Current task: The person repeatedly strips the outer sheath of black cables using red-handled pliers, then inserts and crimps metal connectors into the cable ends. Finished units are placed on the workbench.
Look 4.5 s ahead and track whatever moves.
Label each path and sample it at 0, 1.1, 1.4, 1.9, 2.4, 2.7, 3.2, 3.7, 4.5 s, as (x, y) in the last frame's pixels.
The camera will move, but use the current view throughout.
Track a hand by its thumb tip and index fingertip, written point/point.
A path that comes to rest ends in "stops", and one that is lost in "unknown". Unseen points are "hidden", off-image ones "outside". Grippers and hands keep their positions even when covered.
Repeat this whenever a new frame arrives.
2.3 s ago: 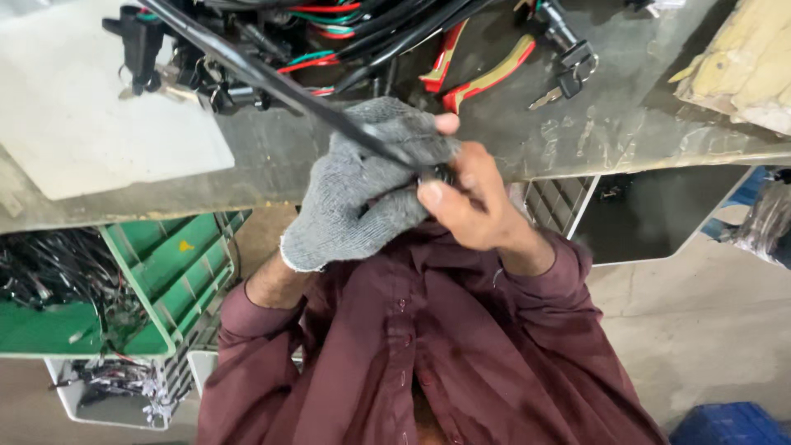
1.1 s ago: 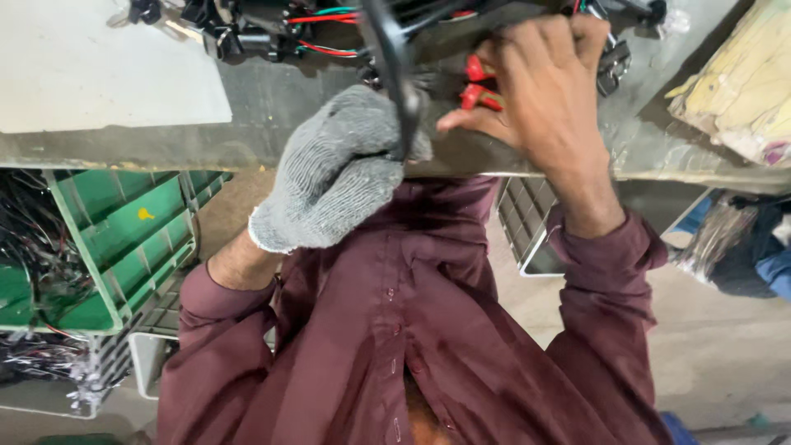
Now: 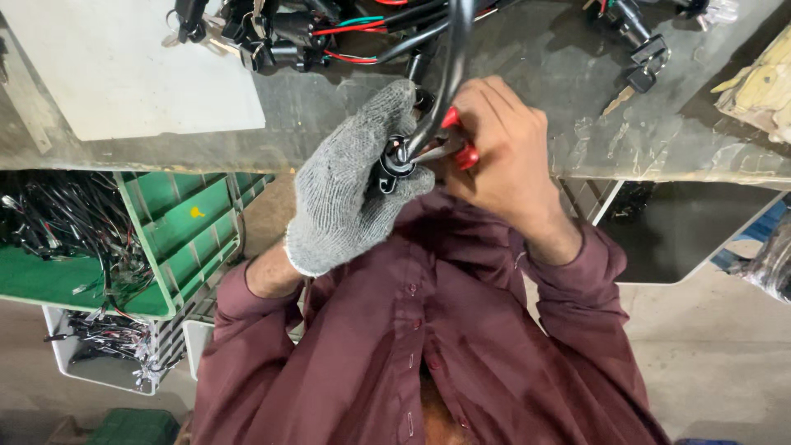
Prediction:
red and yellow handled pliers: (457, 140) (455, 147) (466, 127) (454, 117) (493, 88) stops
black cable with ignition switch: (440, 109) (460, 89) (480, 103) (506, 133) hidden hidden hidden hidden hidden
black cable with ignition switch: hidden hidden hidden hidden hidden hidden (448, 127) (254, 242) (554, 211)
left hand: (428, 182)/(397, 99) (415, 161)/(408, 103) (414, 158)/(415, 98) (422, 224)/(456, 141) (152, 64)/(66, 7) (342, 94)/(367, 39) (429, 197)/(438, 186) (419, 158)/(444, 133) (490, 253)/(506, 239)
right hand: (433, 150)/(457, 117) (427, 148)/(452, 120) (437, 129)/(457, 103) (428, 138)/(462, 124) (492, 55)/outside (508, 51)/(490, 34) (466, 160)/(478, 91) (354, 275)/(369, 262) (557, 271)/(568, 270)

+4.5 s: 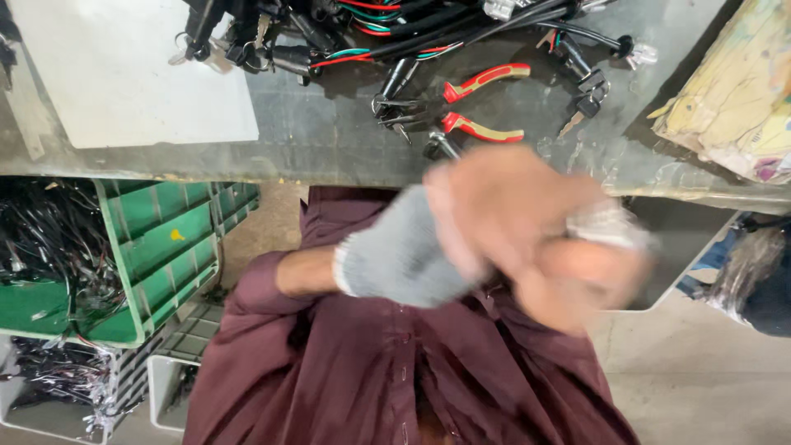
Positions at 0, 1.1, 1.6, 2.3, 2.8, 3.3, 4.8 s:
red and yellow handled pliers: (462, 108) (462, 108) (462, 108) (462, 108) (462, 108) (483, 134) (452, 164)
black cable with ignition switch: (519, 204) (328, 150) (343, 134) (356, 131) (399, 145) (397, 98) (449, 111)
left hand: (465, 246)/(479, 235) (388, 162)/(363, 110) (404, 169)/(391, 122) (418, 193)/(434, 151) (406, 194)/(415, 175) (378, 177)/(385, 137) (389, 170)/(403, 125)
right hand: (523, 254)/(533, 254) (436, 149)/(429, 116) (436, 173)/(421, 127) (423, 183)/(412, 176) (432, 191)/(442, 140) (462, 159)/(495, 113) (436, 164)/(453, 147)

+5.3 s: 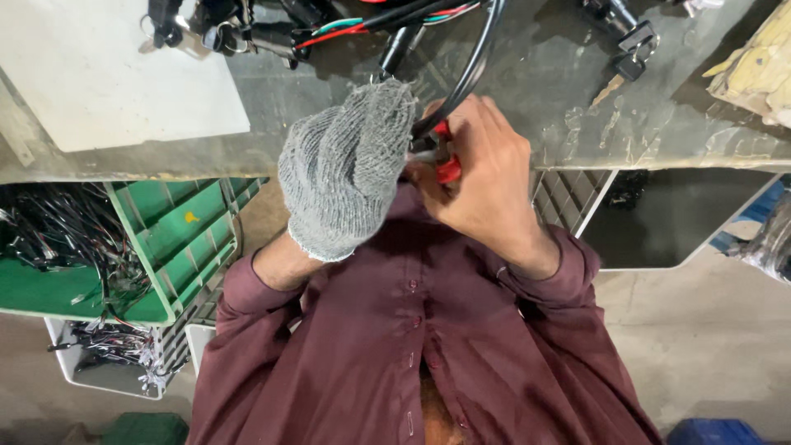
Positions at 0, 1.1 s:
red and yellow handled pliers: (446, 151) (467, 102)
left hand: (399, 158)/(397, 111) (181, 78)/(102, 37)
right hand: (417, 160)/(440, 126) (575, 50)/(653, 12)

